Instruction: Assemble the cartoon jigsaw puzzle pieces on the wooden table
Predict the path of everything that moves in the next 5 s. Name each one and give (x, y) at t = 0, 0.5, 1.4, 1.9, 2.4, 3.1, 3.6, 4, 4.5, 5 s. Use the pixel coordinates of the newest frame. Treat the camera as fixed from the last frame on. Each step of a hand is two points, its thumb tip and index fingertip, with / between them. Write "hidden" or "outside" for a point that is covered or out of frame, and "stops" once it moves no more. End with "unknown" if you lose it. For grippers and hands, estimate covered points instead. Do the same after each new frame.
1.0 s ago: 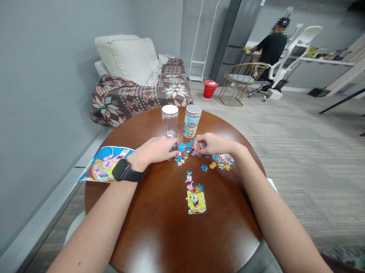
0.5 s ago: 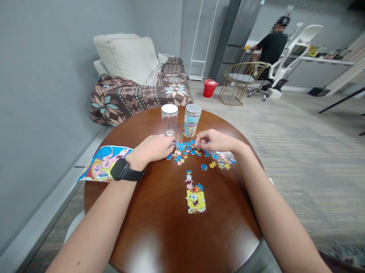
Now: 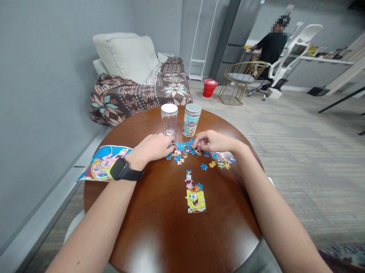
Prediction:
left hand: (175, 146)/(170, 146) (174, 146)/(170, 146) (175, 146)/(172, 144) (175, 147)/(175, 147) (174, 148)/(174, 145) (168, 142)/(165, 145) (170, 158)/(164, 154) (170, 160)/(165, 156) (170, 157)/(168, 156) (180, 163)/(179, 162)
right hand: (202, 148)/(194, 150) (208, 141)/(199, 140) (213, 139)/(203, 138) (213, 145)/(201, 143) (211, 144)/(202, 141) (210, 143)/(201, 140) (207, 141)/(202, 141) stops

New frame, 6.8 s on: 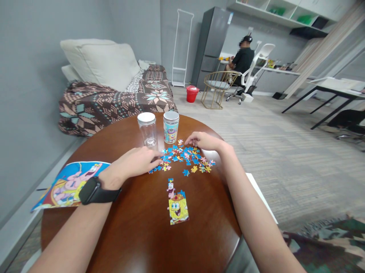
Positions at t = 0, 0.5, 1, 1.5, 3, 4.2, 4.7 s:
pink puzzle piece: (180, 142) (180, 142) (180, 144) (184, 148) (183, 150) hidden hidden
left hand: (163, 160)/(163, 159) (162, 161)/(164, 156) (162, 161)/(164, 156) (161, 161)/(162, 157) (163, 169)/(159, 156) (158, 165)/(157, 161) (150, 162)/(150, 159)
right hand: (199, 144)/(185, 146) (197, 145)/(181, 142) (195, 146)/(179, 144) (189, 144)/(183, 147) (188, 150)/(185, 148) (183, 153)/(184, 150) (182, 160)/(181, 150)

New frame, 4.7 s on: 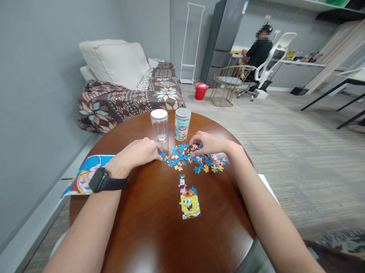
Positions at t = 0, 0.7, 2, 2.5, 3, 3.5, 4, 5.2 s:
right hand: (193, 157)/(191, 147) (201, 161)/(192, 142) (207, 138)/(200, 139) (202, 138)/(197, 139) (200, 140)/(194, 141) (200, 140)/(195, 141) (207, 143)/(197, 141) (213, 152)/(212, 147)

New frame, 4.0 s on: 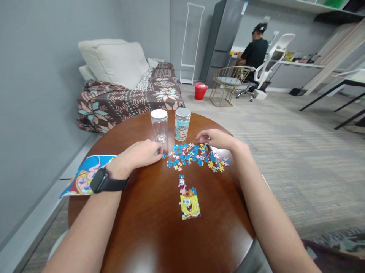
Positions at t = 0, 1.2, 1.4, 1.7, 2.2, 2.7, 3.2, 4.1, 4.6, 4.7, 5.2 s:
right hand: (207, 143)/(196, 141) (213, 152)/(212, 148) (211, 152)/(210, 148) (215, 151)/(210, 148) (212, 148)/(209, 144) (213, 147)/(208, 144) (212, 148)/(207, 145) (214, 148)/(206, 145) (213, 148)/(206, 145) (214, 148)/(206, 145) (197, 144)/(192, 145)

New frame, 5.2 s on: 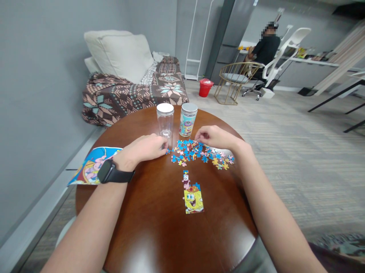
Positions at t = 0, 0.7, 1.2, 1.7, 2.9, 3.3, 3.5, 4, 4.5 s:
blue puzzle piece: hidden hidden hidden (174, 159) (175, 160) (174, 163) (176, 160) (181, 146) (195, 174)
left hand: (166, 149)/(164, 151) (166, 150)/(164, 151) (166, 150)/(164, 151) (166, 150)/(165, 151) (171, 158)/(175, 159) (168, 162)/(171, 162) (172, 162)/(171, 162) (178, 151)/(172, 152) (187, 169)/(172, 163)
right hand: (202, 140)/(197, 141) (192, 151)/(186, 147) (194, 144)/(189, 143) (197, 147)/(194, 148) (200, 146)/(194, 147) (187, 152)/(186, 152) (178, 160)/(179, 160) (182, 148)/(186, 148) (193, 174)/(194, 172)

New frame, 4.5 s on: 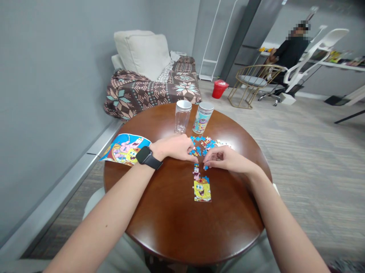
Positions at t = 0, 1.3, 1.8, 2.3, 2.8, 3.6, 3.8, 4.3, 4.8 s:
blue puzzle piece: (206, 168) (198, 170) (201, 172) stops
left hand: (198, 162)/(184, 156) (196, 176)/(183, 162) (196, 176)/(182, 162) (198, 174)/(182, 161) (192, 149)/(178, 151) (200, 138)/(186, 142) (199, 137)/(185, 139) (198, 135)/(184, 137) (194, 134)/(184, 137)
right hand: (204, 166)/(205, 166) (200, 172)/(199, 173) (200, 168)/(202, 169) (200, 169)/(203, 169) (237, 132)/(230, 142) (243, 134)/(237, 142) (242, 131)/(233, 140) (244, 139)/(240, 147) (240, 140)/(237, 149)

